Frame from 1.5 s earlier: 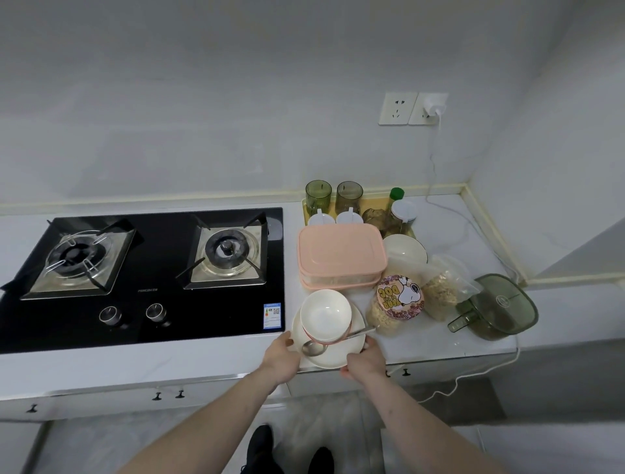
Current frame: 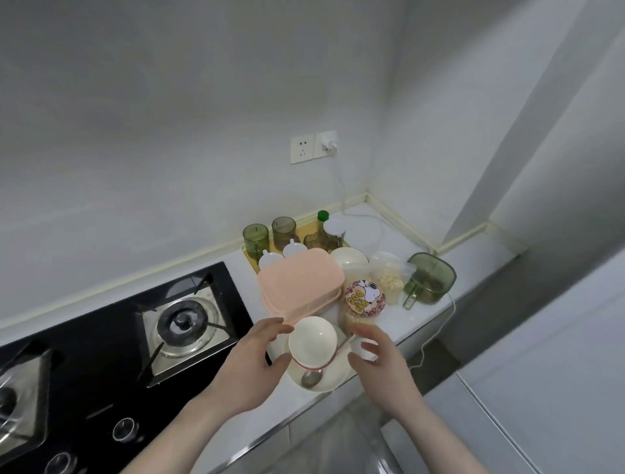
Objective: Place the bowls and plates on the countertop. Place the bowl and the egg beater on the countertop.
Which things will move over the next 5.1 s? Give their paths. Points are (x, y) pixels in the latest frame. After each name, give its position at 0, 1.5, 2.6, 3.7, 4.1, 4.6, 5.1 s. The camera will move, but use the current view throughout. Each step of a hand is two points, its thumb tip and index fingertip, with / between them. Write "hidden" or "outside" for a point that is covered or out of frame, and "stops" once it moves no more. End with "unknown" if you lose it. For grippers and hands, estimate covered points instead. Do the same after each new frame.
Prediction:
left hand: (288, 354)/(294, 328) outside outside unknown
right hand: (352, 353)/(354, 325) outside outside outside outside outside outside

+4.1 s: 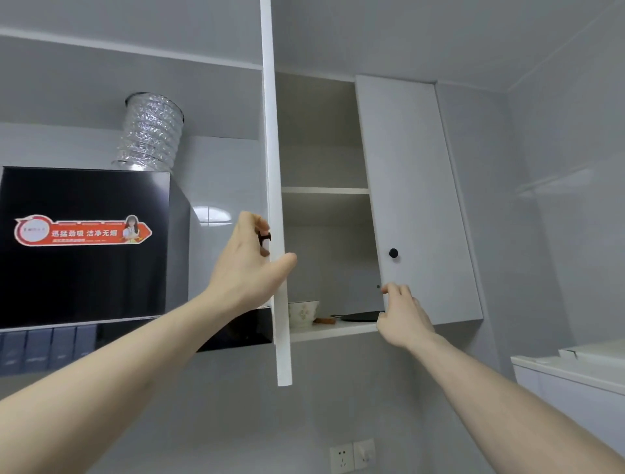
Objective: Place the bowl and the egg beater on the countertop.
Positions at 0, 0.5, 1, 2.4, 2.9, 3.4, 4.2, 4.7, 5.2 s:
white cabinet door with black knob: (272, 181) (275, 231) (275, 231) (275, 231) (275, 231) (275, 231) (275, 231) hidden hidden
white bowl with dark rim: (303, 313) (310, 308) (314, 305) (299, 295) (305, 290) (324, 288) outside hidden hidden
wire whisk with orange handle: (324, 321) (324, 321) (324, 321) (318, 312) (345, 282) (357, 276) outside outside outside
left hand: (292, 254)/(270, 232) (362, 261)/(361, 238) (326, 311)/(313, 299) (306, 304)/(306, 298) (312, 300)/(311, 299) (331, 309)/(327, 301) outside unknown
right hand: (390, 312)/(385, 289) (385, 308)/(379, 289) (357, 313)/(356, 301) (341, 314)/(337, 313) (351, 307)/(350, 296) (373, 311)/(366, 307) outside outside outside

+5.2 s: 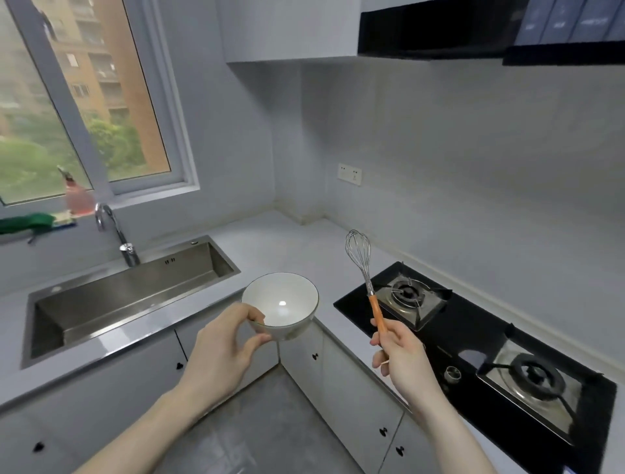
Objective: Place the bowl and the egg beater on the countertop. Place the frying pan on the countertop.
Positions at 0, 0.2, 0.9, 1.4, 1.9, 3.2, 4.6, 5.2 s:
white bowl with dark rim: (280, 304) (280, 275) (222, 226) (243, 220) (257, 219) (273, 216) stops
wire whisk with orange handle: (369, 286) (358, 259) (271, 220) (293, 215) (302, 219) (288, 222) (283, 232) (283, 232)
left hand: (269, 339)/(261, 326) (271, 302)/(266, 290) (216, 240)/(209, 234) (239, 229)/(233, 225) (254, 225)/(251, 221) (268, 221)/(269, 221) (267, 216)/(272, 212) (314, 231)/(326, 226)
right hand: (382, 332)/(369, 326) (369, 292)/(359, 286) (280, 237)/(272, 235) (297, 230)/(291, 228) (304, 229)/(300, 228) (286, 231)/(281, 231) (290, 226)/(293, 222) (326, 251)/(337, 243)

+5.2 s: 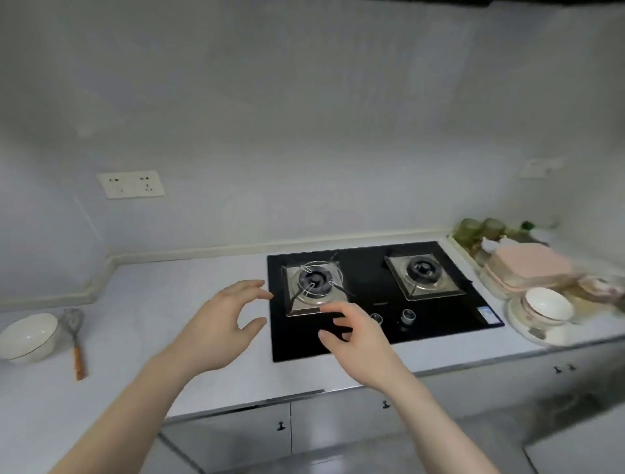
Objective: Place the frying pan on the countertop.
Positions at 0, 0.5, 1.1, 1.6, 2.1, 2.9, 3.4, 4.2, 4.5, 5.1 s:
left hand: (263, 316)/(272, 295) (496, 278)/(515, 259) outside outside outside outside outside outside outside outside
right hand: (320, 331)/(320, 307) (608, 330)/(605, 296) outside outside outside outside outside outside outside outside

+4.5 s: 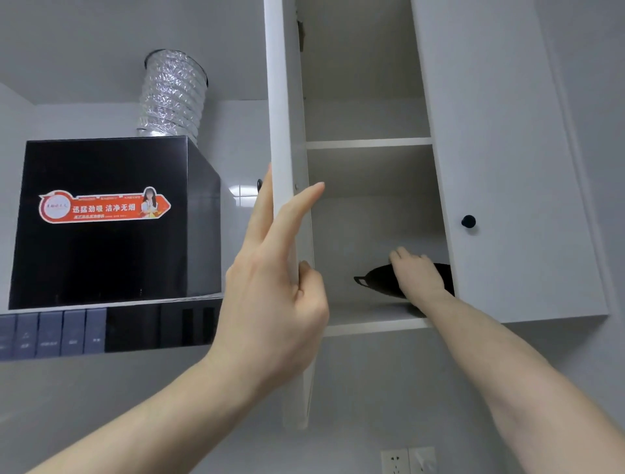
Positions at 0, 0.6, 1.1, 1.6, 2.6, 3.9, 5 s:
white cabinet door with black knob: (286, 142) (278, 114) (273, 105) (267, 109) (281, 91) (363, 147) (384, 147)
black two-handled frying pan: (410, 281) (384, 271) (376, 264) (379, 276) (442, 237) outside (389, 405)
left hand: (301, 271)/(335, 187) (301, 274)/(328, 184) (302, 273)/(326, 186) (299, 274)/(323, 186) (330, 277)/(346, 182) (382, 346)/(396, 288) (263, 407)/(267, 419)
right hand: (414, 275)/(400, 265) (390, 244)/(387, 242) (371, 223)/(373, 216) (352, 245)/(364, 248) (443, 139)/(450, 152) (551, 201)/(568, 201) (353, 267)/(370, 287)

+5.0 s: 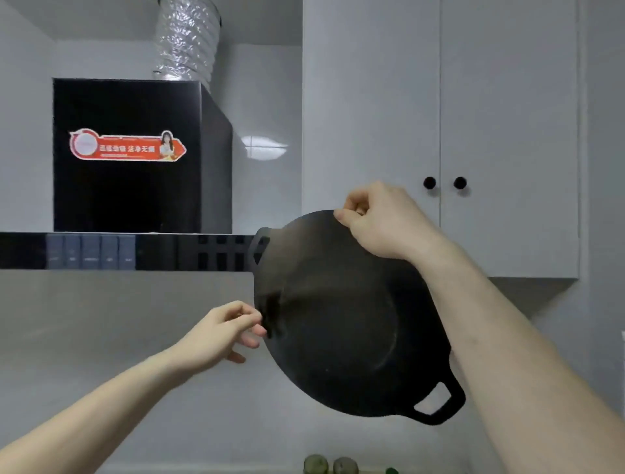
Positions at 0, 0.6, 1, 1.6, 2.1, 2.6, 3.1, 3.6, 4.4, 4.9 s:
black two-handled frying pan: (352, 315) outside outside outside outside outside outside outside outside outside
left hand: (258, 314)/(262, 323) outside outside outside outside outside outside outside outside outside
right hand: (336, 209)/(348, 226) outside outside outside outside outside outside outside outside outside

